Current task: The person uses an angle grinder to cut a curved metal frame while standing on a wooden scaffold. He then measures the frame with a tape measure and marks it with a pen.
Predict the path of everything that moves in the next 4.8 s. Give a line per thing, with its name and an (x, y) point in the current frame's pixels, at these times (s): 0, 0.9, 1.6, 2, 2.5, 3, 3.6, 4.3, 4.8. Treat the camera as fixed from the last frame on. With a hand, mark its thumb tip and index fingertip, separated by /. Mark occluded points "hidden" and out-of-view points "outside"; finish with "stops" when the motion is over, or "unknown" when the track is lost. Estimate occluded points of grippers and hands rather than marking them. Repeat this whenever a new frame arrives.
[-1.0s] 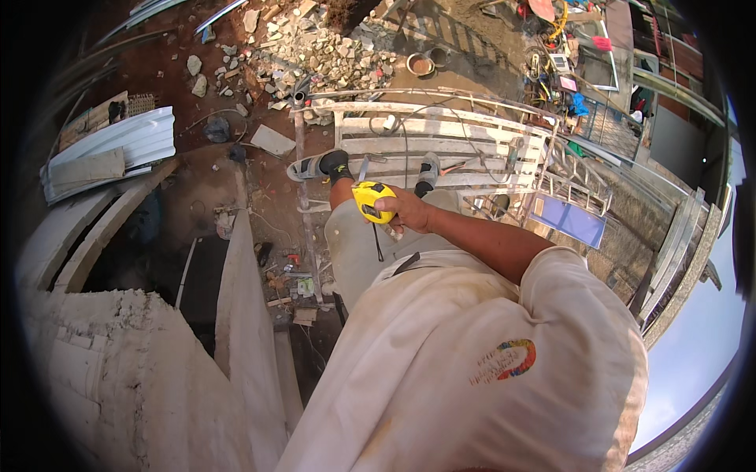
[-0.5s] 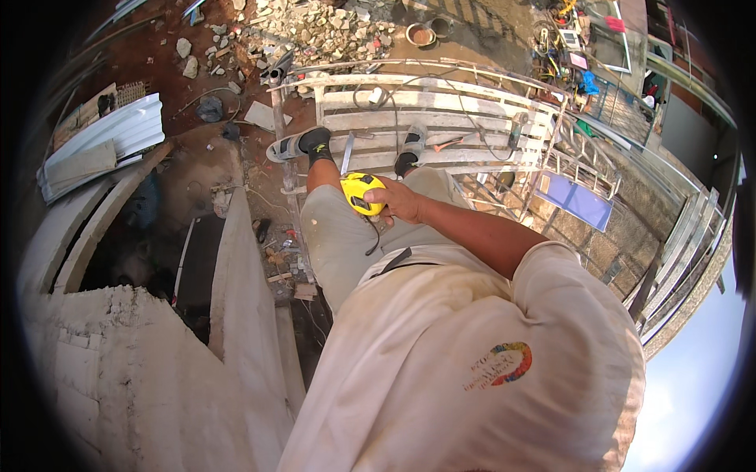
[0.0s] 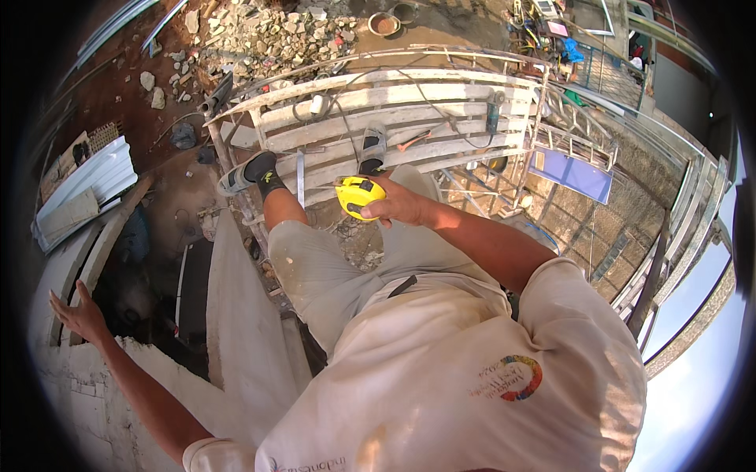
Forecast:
yellow tape measure: (359, 197) (446, 146) (412, 106) stops
steel try square: (300, 177) (300, 177) (300, 177) (300, 177) (281, 192) (360, 151) (368, 125) (462, 121) (439, 176)
left hand: (108, 260)/(81, 260) (316, 203)/(303, 173) (309, 226)/(302, 200) (318, 183)/(312, 165) (297, 165)/(286, 165) (347, 162)/(348, 156) (348, 149)/(330, 132) (310, 227)/(299, 204) (309, 217)/(294, 197)
right hand: (364, 214)/(345, 190) (438, 153)/(442, 148) (400, 112)/(419, 108) (399, 105)/(423, 101) (407, 121)/(417, 116) (376, 140)/(368, 127) (406, 123)/(409, 119) (461, 151)/(463, 153) (426, 197)/(427, 202)

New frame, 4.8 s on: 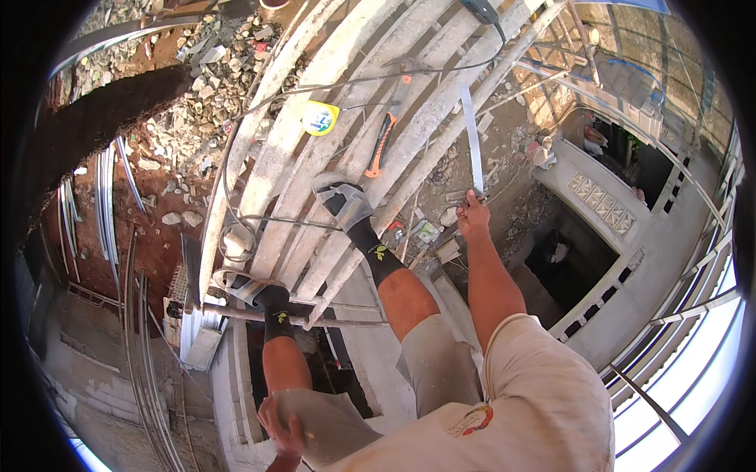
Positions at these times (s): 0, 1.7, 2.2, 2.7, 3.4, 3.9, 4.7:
steel try square: (471, 139) (438, 77) stops
teal corded angle grinder: (480, 9) (480, 9) (480, 9) (480, 9) (480, 9) (480, 9) outside
left hand: (296, 417)/(276, 399) (299, 419)/(282, 400) (298, 420)/(282, 401) (297, 419)/(282, 401) (300, 420)/(282, 401) (302, 420)/(285, 401) (302, 347)/(264, 321)

